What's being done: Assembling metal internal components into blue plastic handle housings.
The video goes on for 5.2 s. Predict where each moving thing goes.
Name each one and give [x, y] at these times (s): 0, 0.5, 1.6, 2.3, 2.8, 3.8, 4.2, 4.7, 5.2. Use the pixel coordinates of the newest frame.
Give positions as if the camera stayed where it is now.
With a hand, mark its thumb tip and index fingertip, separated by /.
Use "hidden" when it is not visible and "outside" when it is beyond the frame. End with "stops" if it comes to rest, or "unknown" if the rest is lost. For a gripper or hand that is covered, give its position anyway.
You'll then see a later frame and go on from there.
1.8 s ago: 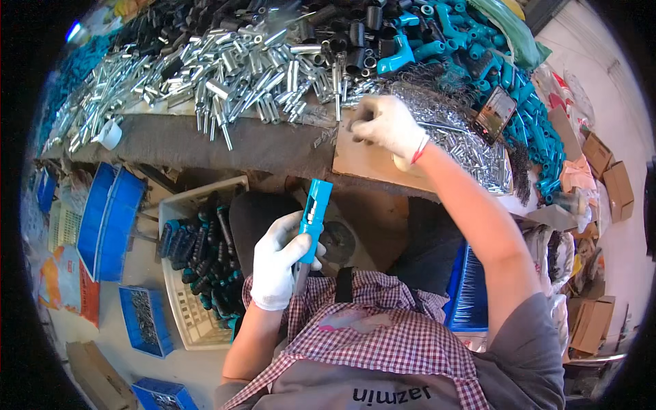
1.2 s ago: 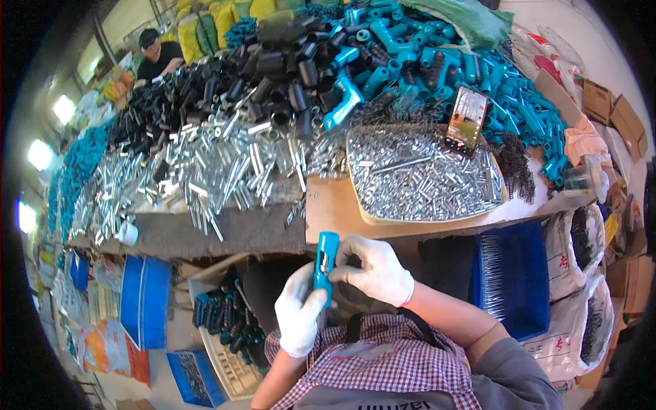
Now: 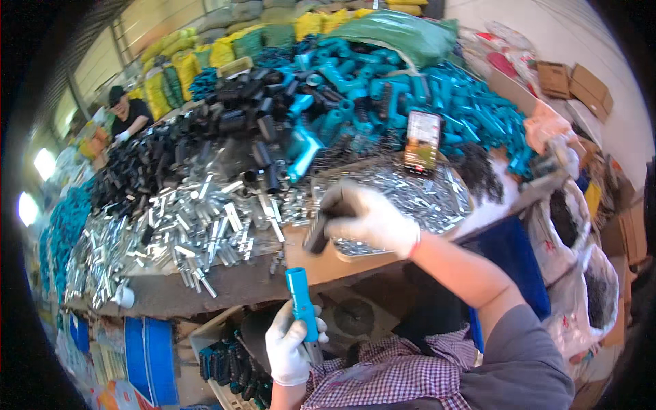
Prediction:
teal tubular housing with metal barrel: [301, 303] [349, 315] [378, 314] [365, 312] [346, 305] [307, 314] [307, 324] [303, 328] [309, 365]
black plastic sleeve: [319, 232] [390, 271] [377, 317] [363, 316] [344, 309] [306, 319] [306, 328] [303, 331] [329, 355]
black coil spring: hidden hidden [445, 161] hidden hidden [315, 288] [313, 295] [314, 301] hidden
teal pistol-grip handle: [305, 152] [305, 152] [305, 152] [305, 152] [305, 152] [309, 129] [309, 136] [365, 276] [375, 340]
left hand: [301, 320]/[301, 298] [355, 328]/[341, 307] [398, 327]/[362, 303] [375, 332]/[356, 302] [360, 321]/[336, 295] [318, 331]/[292, 303] [321, 341]/[291, 310] [318, 347]/[291, 315] [333, 378]/[324, 341]
right hand: [328, 228]/[322, 208] [379, 284]/[373, 261] [450, 169]/[446, 161] [449, 171]/[445, 157] [392, 290]/[383, 282] [302, 172]/[298, 166] [328, 137]/[325, 130] [364, 294]/[351, 257] [380, 347]/[353, 334]

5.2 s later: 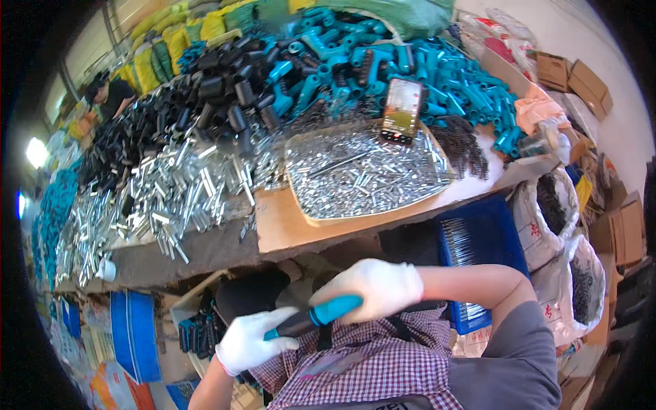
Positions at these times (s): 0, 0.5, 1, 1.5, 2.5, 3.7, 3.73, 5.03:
teal tubular housing with metal barrel: [275, 333] [283, 334] [273, 321] [256, 311] [282, 330] [322, 288] [323, 288] [329, 304]
black plastic sleeve: [295, 324] [303, 324] [282, 311] [259, 307] [297, 325] hidden hidden hidden
teal pistol-grip handle: [338, 309] [370, 317] [314, 291] [294, 285] [352, 292] hidden hidden [386, 283]
stepped metal nozzle tube: hidden hidden hidden hidden hidden [213, 212] [217, 207] [290, 308]
left hand: [299, 348]/[292, 309] [307, 348]/[301, 306] [289, 328]/[277, 313] [278, 307]/[267, 300] [284, 334]/[286, 317] [214, 218]/[212, 209] [217, 214]/[216, 204] [283, 318]/[291, 314]
right hand: [347, 318]/[319, 302] [343, 308]/[323, 302] [342, 306]/[320, 292] [356, 308]/[321, 287] [383, 201]/[379, 189] [317, 308]/[311, 285] [318, 309]/[311, 286] [322, 317]/[310, 307]

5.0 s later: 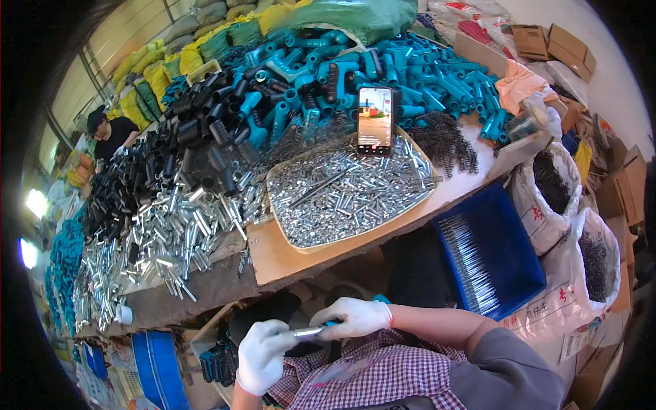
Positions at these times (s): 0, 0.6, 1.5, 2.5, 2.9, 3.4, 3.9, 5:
teal tubular housing with metal barrel: [330, 326] [331, 327] [333, 327] [323, 332] [329, 332] hidden hidden [188, 350]
black plastic sleeve: hidden hidden hidden [327, 326] [332, 329] hidden hidden [184, 355]
teal pistol-grip handle: [381, 300] [394, 289] [392, 287] [340, 314] [339, 327] [340, 314] hidden [176, 370]
stepped metal nozzle tube: [291, 335] [277, 338] [287, 335] hidden hidden hidden hidden hidden
left hand: [287, 344]/[292, 341] [288, 344]/[280, 330] [289, 348]/[288, 338] [338, 336]/[332, 309] [335, 339]/[324, 318] [346, 320]/[332, 306] [345, 316]/[333, 311] [184, 380]/[167, 372]
right hand: [324, 339]/[314, 330] [322, 339]/[317, 326] [321, 340]/[316, 324] [348, 298]/[350, 295] [344, 319]/[344, 318] [335, 308]/[338, 310] [322, 294]/[323, 290] [367, 283]/[366, 285]

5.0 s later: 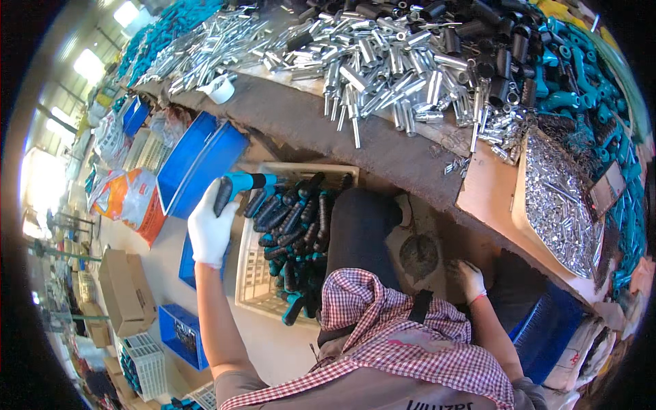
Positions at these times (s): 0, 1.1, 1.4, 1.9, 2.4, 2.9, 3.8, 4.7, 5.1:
stepped metal nozzle tube: [354, 125] [354, 125] [347, 112] [306, 120] [391, 183] [404, 232] hidden hidden hidden
slotted metal barrel: hidden hidden hidden [440, 96] [429, 203] [426, 248] [473, 218] [450, 199] [470, 234]
short plain metal tube: hidden hidden hidden [357, 130] [357, 130] hidden hidden [368, 151] [402, 149]
left hand: [232, 205]/[219, 183] [335, 154]/[325, 147] [344, 137]/[339, 112] [297, 109]/[298, 103] [334, 148]/[339, 142] [391, 232]/[391, 213] [286, 191]/[288, 191] [347, 169]/[350, 156] [390, 169]/[387, 163]
right hand: [459, 264]/[453, 263] [448, 252]/[435, 241] [427, 94]/[422, 88] [448, 112]/[449, 102] [430, 216]/[436, 196] [431, 250]/[412, 248] [463, 218]/[460, 213] [452, 220]/[442, 202] [479, 245]/[451, 234]

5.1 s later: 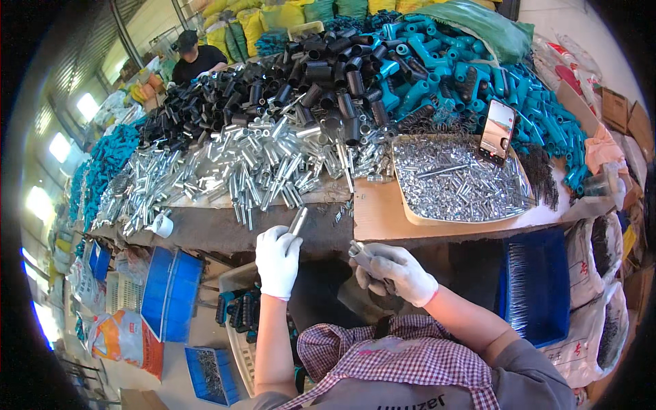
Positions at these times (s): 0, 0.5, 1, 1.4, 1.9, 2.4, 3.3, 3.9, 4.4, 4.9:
slotted metal barrel: [363, 256] [341, 279] [291, 282] [354, 278] [391, 290] [418, 298] [403, 272] [375, 279] [376, 288] [382, 302]
short plain metal tube: [297, 222] [305, 210] stops
thin metal piston rod: hidden hidden hidden hidden hidden [514, 259] [435, 285] [410, 295] [431, 272] [445, 271]
left hand: [299, 240]/[295, 237] [360, 298]/[342, 258] [275, 283]/[245, 255] [337, 273]/[311, 247] [419, 322]/[428, 295] [416, 307]/[414, 290] [405, 290]/[393, 268] [370, 288]/[365, 277] [374, 299]/[369, 283] [380, 316]/[377, 296]
right hand: [369, 260]/[352, 264] [348, 274]/[338, 286] [327, 204]/[327, 192] [406, 292]/[392, 283] [426, 310]/[413, 290] [512, 270]/[510, 266] [446, 288]/[440, 277] [416, 306]/[408, 294] [448, 272]/[443, 270] [461, 269]/[456, 264]

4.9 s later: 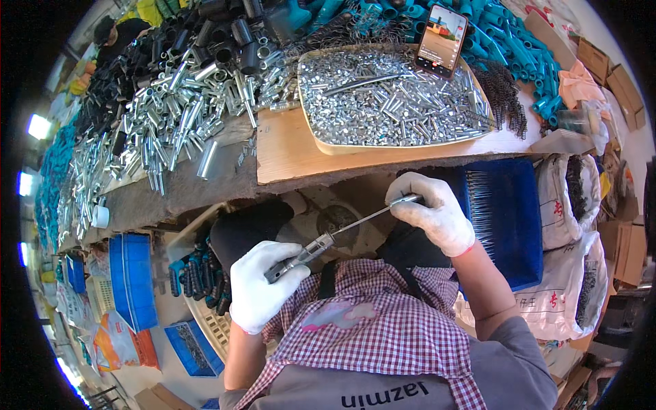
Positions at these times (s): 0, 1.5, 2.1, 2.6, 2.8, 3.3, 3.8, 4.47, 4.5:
slotted metal barrel: [301, 257] [317, 260] [327, 247] [331, 246] [333, 244] [337, 239] [343, 238] [338, 245] [336, 244]
thin metal piston rod: [375, 214] [354, 240] hidden hidden hidden hidden hidden hidden hidden
teal tubular housing: hidden hidden hidden hidden hidden hidden [463, 80] [418, 104] [418, 104]
left hand: [301, 275]/[294, 250] [321, 273]/[317, 251] [323, 260]/[317, 244] [323, 258]/[320, 242] [335, 255]/[330, 237] [333, 253]/[326, 234] [339, 254]/[333, 234] [338, 260]/[331, 241] [336, 260]/[329, 241]
right hand: [396, 211]/[391, 204] [373, 216]/[337, 224] [410, 191]/[390, 180] [531, 91]/[529, 90] [529, 109]/[529, 110] [537, 100]/[540, 100] [497, 101]/[492, 78] [449, 60]/[451, 53] [450, 60]/[451, 53]

